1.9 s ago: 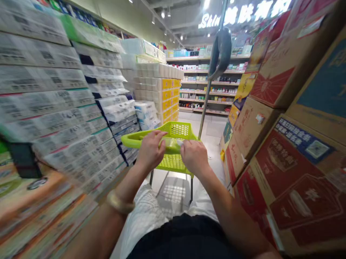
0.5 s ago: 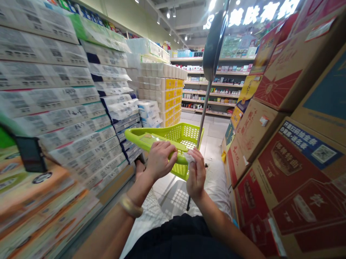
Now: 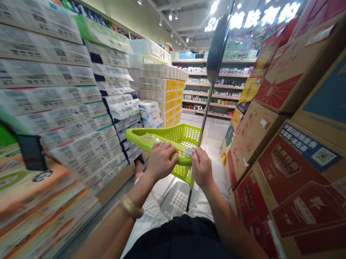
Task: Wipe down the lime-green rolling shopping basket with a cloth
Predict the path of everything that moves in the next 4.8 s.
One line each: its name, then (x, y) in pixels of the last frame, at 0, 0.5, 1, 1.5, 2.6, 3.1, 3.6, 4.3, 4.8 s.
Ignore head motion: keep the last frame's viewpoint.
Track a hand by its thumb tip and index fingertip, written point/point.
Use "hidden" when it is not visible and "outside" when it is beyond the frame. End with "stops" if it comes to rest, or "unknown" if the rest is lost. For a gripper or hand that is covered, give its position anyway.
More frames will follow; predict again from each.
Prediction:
lime-green rolling shopping basket: (176, 146) (175, 147) (174, 148) (174, 150) (178, 156) (177, 158) stops
small white cloth: (190, 152) (197, 157) (203, 136) (203, 134) (189, 119) (185, 101) outside outside outside
left hand: (178, 153)/(177, 156) (175, 155)/(175, 158) (172, 156)/(173, 160) (170, 158)/(171, 161) (188, 151)/(183, 122) (183, 155)/(176, 126) (162, 101)/(138, 53) (155, 106)/(142, 62) (153, 104)/(142, 64)
right hand: (193, 153)/(187, 152) (200, 162)/(195, 155) (207, 134)/(199, 127) (199, 138)/(199, 129) (186, 125)/(190, 110) (183, 106)/(182, 95) (188, 4)/outside outside outside

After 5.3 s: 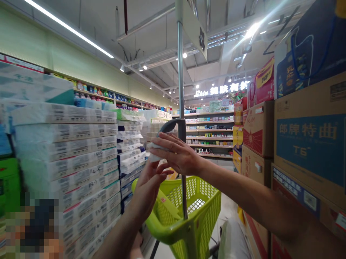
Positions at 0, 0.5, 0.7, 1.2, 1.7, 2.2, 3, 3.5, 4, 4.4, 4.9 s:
lime-green rolling shopping basket: (184, 212) (184, 211) (185, 210) (182, 209) (181, 207) (181, 209) (177, 208) (176, 209) stops
small white cloth: (153, 147) (187, 142) (188, 136) (179, 154) (169, 186) (173, 218) (178, 216) (171, 220) (175, 214) (174, 216) (171, 218)
left hand: (167, 172)/(163, 150) (164, 158)/(163, 148) (163, 148)/(165, 148) (149, 148)/(153, 150) (156, 170)/(153, 163) (173, 194)/(175, 193) (173, 198)/(173, 194) (170, 213)/(167, 214) (169, 215)/(166, 212) (169, 217)/(167, 213) (167, 212)/(166, 211)
right hand: (160, 164)/(147, 154) (186, 155)/(182, 140) (186, 132)/(179, 128) (176, 144)/(170, 147) (166, 185)/(163, 190) (177, 223)/(171, 220) (179, 223)/(173, 215) (170, 230)/(172, 202) (164, 231)/(161, 226) (165, 227)/(162, 221) (170, 221)/(166, 212)

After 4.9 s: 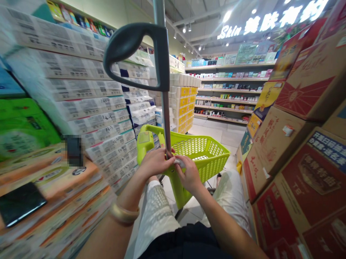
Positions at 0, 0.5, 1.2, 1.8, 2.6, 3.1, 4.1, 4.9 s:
small white cloth: (179, 163) (175, 162) (175, 165) (175, 162) (185, 159) (187, 159) (192, 166) (189, 168)
right hand: (177, 165)/(174, 158) (179, 167)/(173, 155) (179, 170)/(172, 159) (177, 166)/(171, 158) (187, 165)/(181, 157) (189, 166)/(184, 156) (193, 170)/(191, 163) (191, 170)/(188, 163)

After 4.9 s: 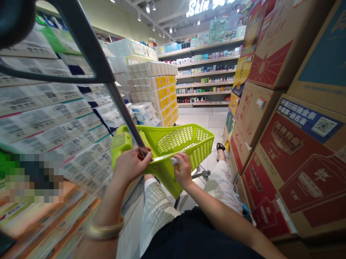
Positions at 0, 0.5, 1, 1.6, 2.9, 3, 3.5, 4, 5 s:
lime-green rolling shopping basket: (167, 151) (166, 151) (165, 151) (165, 152) (168, 154) (169, 154) (171, 152) (173, 153) (176, 154)
small white cloth: (175, 161) (187, 155) (170, 174) (170, 177) (171, 158) (169, 158) (168, 160) (184, 159) (196, 158)
left hand: (150, 152)/(149, 154) (151, 154)/(149, 154) (150, 154)/(148, 154) (149, 154)/(147, 154) (147, 156)/(145, 158) (146, 156)/(144, 158) (165, 160)/(168, 147) (171, 163)/(170, 162) (168, 161)/(168, 159)
right hand: (178, 163)/(173, 157) (187, 159)/(187, 153) (173, 176)/(169, 171) (175, 179)/(170, 177) (178, 160)/(171, 153) (175, 162)/(168, 155) (172, 164)/(167, 158) (187, 161)/(183, 157) (198, 158)/(193, 156)

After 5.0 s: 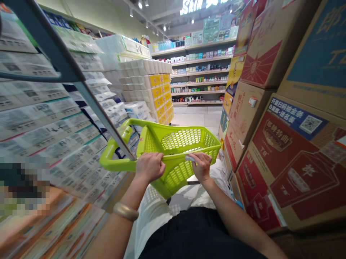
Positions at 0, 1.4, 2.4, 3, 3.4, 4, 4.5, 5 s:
small white cloth: (190, 158) (165, 158) (182, 154) (185, 152) (176, 151) (210, 152) (207, 158) (183, 159)
left hand: (162, 162)/(162, 160) (161, 161)/(161, 161) (160, 160)/(159, 161) (158, 156)/(156, 158) (171, 158)/(172, 146) (173, 163)/(176, 152) stops
right hand: (193, 158)/(188, 156) (169, 159)/(166, 155) (185, 157)/(180, 152) (190, 154)/(184, 149) (182, 155)/(177, 149) (211, 156)/(208, 149) (211, 159)/(206, 155) (188, 162)/(182, 158)

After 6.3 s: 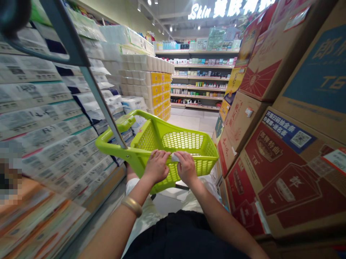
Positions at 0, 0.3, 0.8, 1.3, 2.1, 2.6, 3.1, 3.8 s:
small white cloth: (175, 158) (198, 157) (178, 155) (176, 155) (171, 156) (183, 159) (176, 159) (177, 156)
left hand: (166, 166)/(171, 154) (166, 165)/(171, 154) (166, 163)/(170, 152) (166, 164)/(170, 153) (165, 166)/(169, 155) (163, 168)/(166, 156) (161, 169)/(165, 156) (158, 163)/(161, 152)
right hand: (181, 161)/(175, 153) (201, 159)/(197, 153) (183, 159)/(178, 152) (181, 159)/(177, 152) (176, 160)/(171, 153) (187, 163)/(183, 156) (181, 164)/(175, 156) (181, 159)/(176, 153)

